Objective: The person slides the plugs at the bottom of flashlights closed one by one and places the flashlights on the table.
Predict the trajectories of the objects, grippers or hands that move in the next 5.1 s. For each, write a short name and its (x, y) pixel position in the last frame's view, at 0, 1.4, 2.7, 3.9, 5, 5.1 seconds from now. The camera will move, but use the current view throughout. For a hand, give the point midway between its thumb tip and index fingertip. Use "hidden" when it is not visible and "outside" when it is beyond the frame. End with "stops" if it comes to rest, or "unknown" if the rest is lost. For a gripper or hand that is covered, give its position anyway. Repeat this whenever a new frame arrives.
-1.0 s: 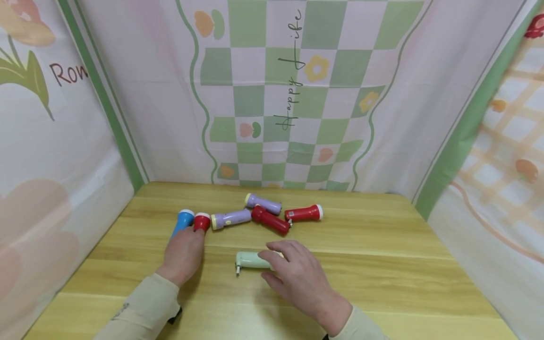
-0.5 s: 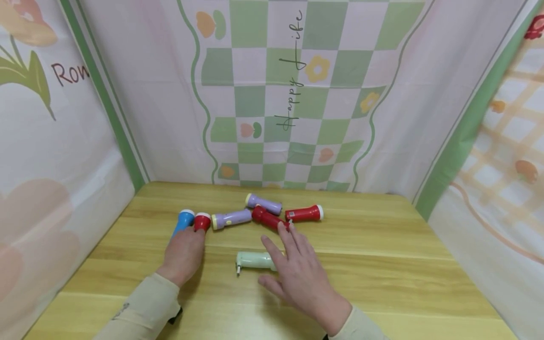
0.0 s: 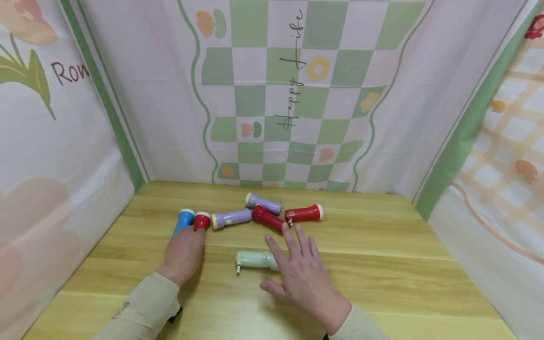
purple flashlight with a pale yellow rim: (232, 219) (232, 219) (235, 217) (235, 224) (236, 231) (236, 231)
left hand: (211, 241) (217, 210) (250, 214) (249, 224) (250, 233) (250, 235)

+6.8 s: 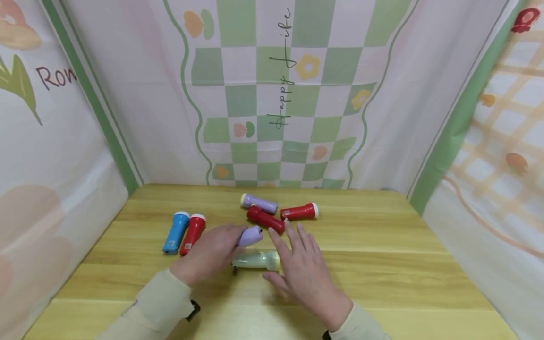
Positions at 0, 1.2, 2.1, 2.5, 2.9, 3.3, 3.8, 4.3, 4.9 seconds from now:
purple flashlight with a pale yellow rim: (243, 241) (252, 252) (255, 259) (255, 260) stops
left hand: (259, 241) (268, 251) (270, 257) (271, 259) (271, 257) (273, 260) stops

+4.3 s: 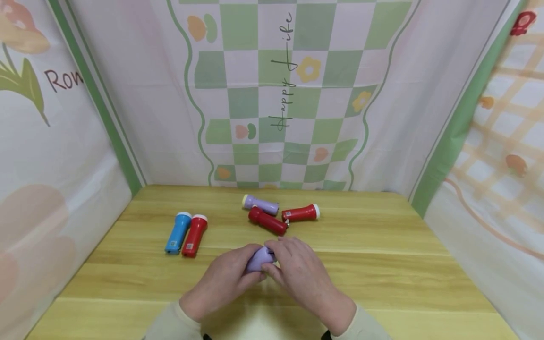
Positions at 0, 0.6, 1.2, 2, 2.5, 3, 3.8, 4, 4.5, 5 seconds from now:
purple flashlight with a pale yellow rim: (258, 263) (259, 262) (260, 264) (260, 267) (260, 268) (260, 270) (258, 274) (258, 276) (257, 277) (256, 279)
left hand: (278, 261) (277, 259) (278, 259) (276, 260) (278, 262) (279, 265) (278, 269) (278, 269) (278, 271) (277, 274)
right hand: (275, 255) (274, 255) (274, 255) (273, 256) (273, 261) (274, 264) (269, 271) (270, 272) stops

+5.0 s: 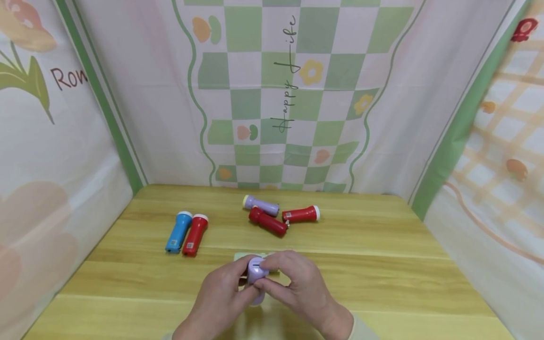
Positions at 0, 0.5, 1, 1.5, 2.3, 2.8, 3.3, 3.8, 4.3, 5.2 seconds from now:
purple flashlight with a pale yellow rim: (257, 279) (257, 280) (257, 280) (256, 281) (256, 282) (256, 284) (256, 280) (255, 277) (255, 272) (256, 266)

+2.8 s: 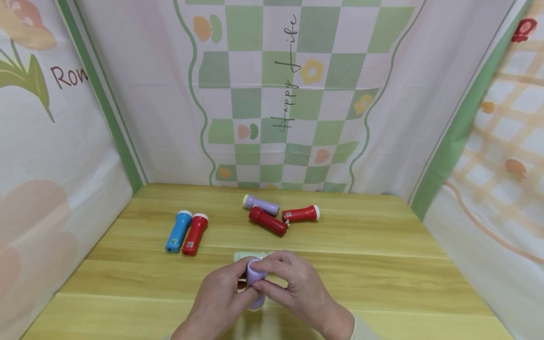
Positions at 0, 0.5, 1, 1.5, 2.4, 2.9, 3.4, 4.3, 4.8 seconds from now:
purple flashlight with a pale yellow rim: (257, 282) (257, 278) (256, 276) (256, 271) (257, 265) (256, 263) (256, 262) (254, 260) (254, 258)
left hand: (275, 274) (277, 272) (276, 270) (273, 269) (273, 264) (268, 260) (264, 245) stops
right hand: (265, 276) (265, 274) (265, 272) (265, 267) stops

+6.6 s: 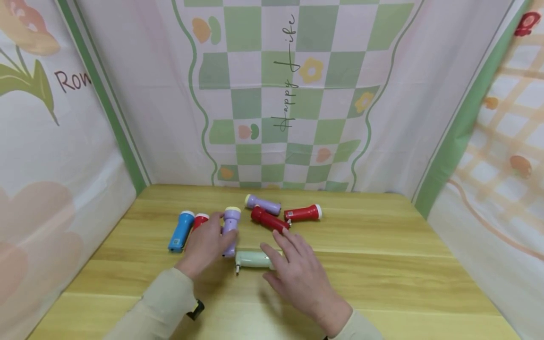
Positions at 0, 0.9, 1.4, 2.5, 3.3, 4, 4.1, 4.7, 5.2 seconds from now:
purple flashlight with a pale yellow rim: (230, 232) (221, 231) (221, 233) (216, 234) (212, 233) stops
left hand: (241, 222) (233, 227) (234, 232) (231, 233) (226, 232) (231, 232) (235, 232) (267, 242) (272, 254)

